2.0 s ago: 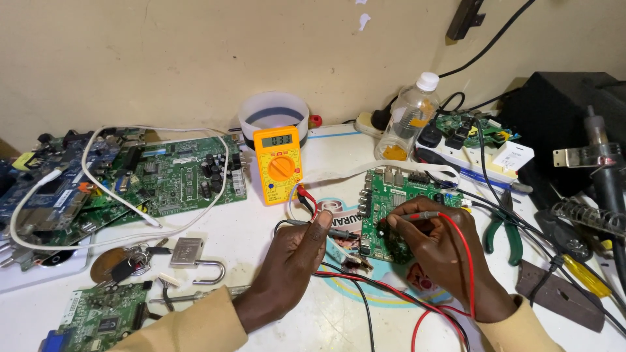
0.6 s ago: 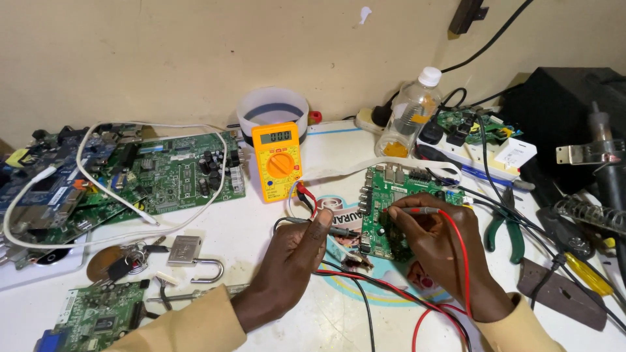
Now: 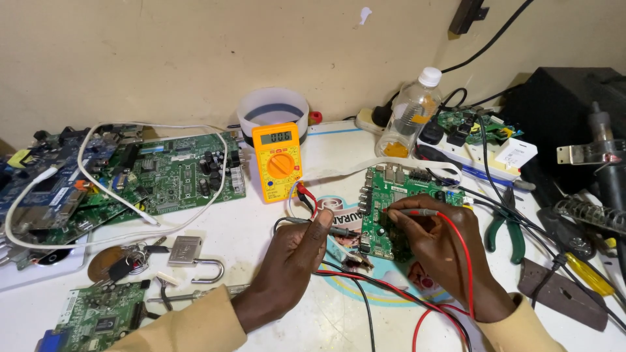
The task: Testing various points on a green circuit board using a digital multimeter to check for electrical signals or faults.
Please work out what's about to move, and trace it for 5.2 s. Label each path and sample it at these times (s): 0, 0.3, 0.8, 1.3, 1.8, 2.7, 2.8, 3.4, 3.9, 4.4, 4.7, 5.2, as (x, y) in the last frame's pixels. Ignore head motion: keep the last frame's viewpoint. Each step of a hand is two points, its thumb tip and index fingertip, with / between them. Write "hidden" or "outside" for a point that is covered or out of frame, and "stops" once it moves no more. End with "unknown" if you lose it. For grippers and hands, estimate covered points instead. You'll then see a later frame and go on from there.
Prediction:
red multimeter probe: (417, 212) (416, 213) (419, 209) (415, 211) (414, 212) (413, 213) (414, 213) (415, 213) (438, 205) (455, 190) (436, 181) (421, 175)
right hand: (393, 214)/(389, 210) (393, 215)/(390, 210) (394, 210)/(391, 207) (392, 211)/(387, 204) (393, 213)/(387, 206) (393, 214)/(387, 208) (393, 214)/(387, 208) (393, 214)/(386, 207) (412, 201)/(409, 200) (437, 185)/(428, 186) (421, 178)/(414, 178) (401, 175)/(398, 178)

